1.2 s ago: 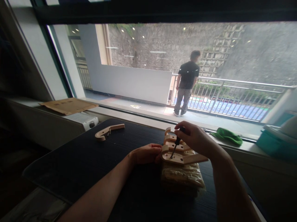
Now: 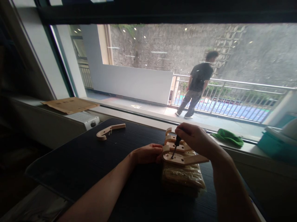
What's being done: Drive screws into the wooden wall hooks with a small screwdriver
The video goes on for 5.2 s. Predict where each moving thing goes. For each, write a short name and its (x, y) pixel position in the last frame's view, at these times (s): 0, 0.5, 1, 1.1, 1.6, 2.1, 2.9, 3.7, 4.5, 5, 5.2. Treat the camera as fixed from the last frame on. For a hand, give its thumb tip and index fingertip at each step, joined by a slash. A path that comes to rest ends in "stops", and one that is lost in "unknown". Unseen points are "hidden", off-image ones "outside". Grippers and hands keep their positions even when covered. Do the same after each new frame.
left hand: (162, 151)/(164, 153) (162, 151)/(165, 153) (162, 150)/(164, 153) (162, 150)/(164, 153) (163, 150)/(164, 153) (162, 151)/(164, 153) (162, 150)/(165, 153) (162, 151)/(165, 153) (164, 151)/(166, 153) (167, 164)/(171, 154) (171, 163)/(171, 156)

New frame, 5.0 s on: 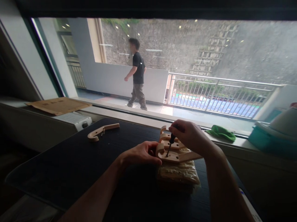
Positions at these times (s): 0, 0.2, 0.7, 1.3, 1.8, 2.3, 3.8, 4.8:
left hand: (161, 163)/(165, 152) (165, 162)/(165, 154) stops
right hand: (171, 129)/(172, 133) (171, 129)/(171, 133) (171, 128)/(172, 133) (171, 129)/(172, 133) (172, 130)/(169, 131) (173, 131)/(169, 130) (167, 135)/(171, 139) (169, 132)/(169, 134)

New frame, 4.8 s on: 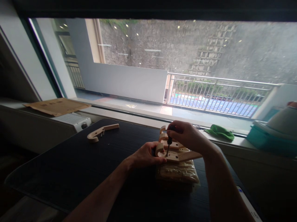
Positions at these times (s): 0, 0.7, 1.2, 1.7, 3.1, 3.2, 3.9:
small black screwdriver: (169, 141) (171, 141) (172, 141) (165, 176) (166, 176) (165, 176) (166, 178)
wooden wall hook: (177, 158) (177, 158) (177, 158) (176, 189) stops
left hand: (166, 161)/(164, 154) (166, 161)/(163, 154) (166, 162)/(166, 154) (159, 193)/(159, 181) (156, 192)/(156, 183) stops
right hand: (168, 132)/(168, 133) (170, 131)/(172, 135) (171, 131)/(173, 135) (168, 170)/(172, 170) (165, 172)/(166, 166) (166, 172)/(166, 167) (165, 167)/(171, 171)

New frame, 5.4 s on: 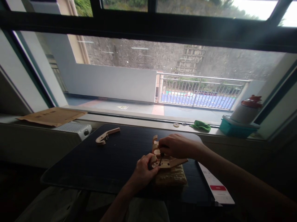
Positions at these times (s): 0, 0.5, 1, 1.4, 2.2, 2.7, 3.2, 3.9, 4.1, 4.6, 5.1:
left hand: (157, 167)/(156, 163) (157, 167)/(156, 164) (157, 168)/(156, 164) (154, 167)/(156, 153) (152, 185)/(163, 175) (160, 189)/(170, 173) (161, 184)/(165, 171) (159, 182)/(165, 170) stops
right hand: (161, 149)/(163, 151) (163, 151)/(162, 151) (162, 148)/(164, 151) (162, 150)/(163, 150) (159, 149)/(161, 150) (156, 147)/(159, 147) (157, 149)/(157, 149) (157, 148)/(157, 150) (155, 147)/(156, 148) (157, 149)/(157, 149) (157, 149)/(157, 150)

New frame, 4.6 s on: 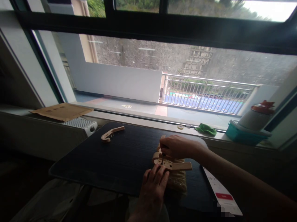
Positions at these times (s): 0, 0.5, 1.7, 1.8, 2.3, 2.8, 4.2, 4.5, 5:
left hand: (165, 183)/(170, 173) (164, 182)/(170, 172) (164, 182)/(170, 172) (163, 181)/(170, 172) (163, 183)/(170, 172) (164, 182)/(170, 172) (154, 170)/(152, 161) (160, 167)/(154, 151) (160, 166)/(156, 152)

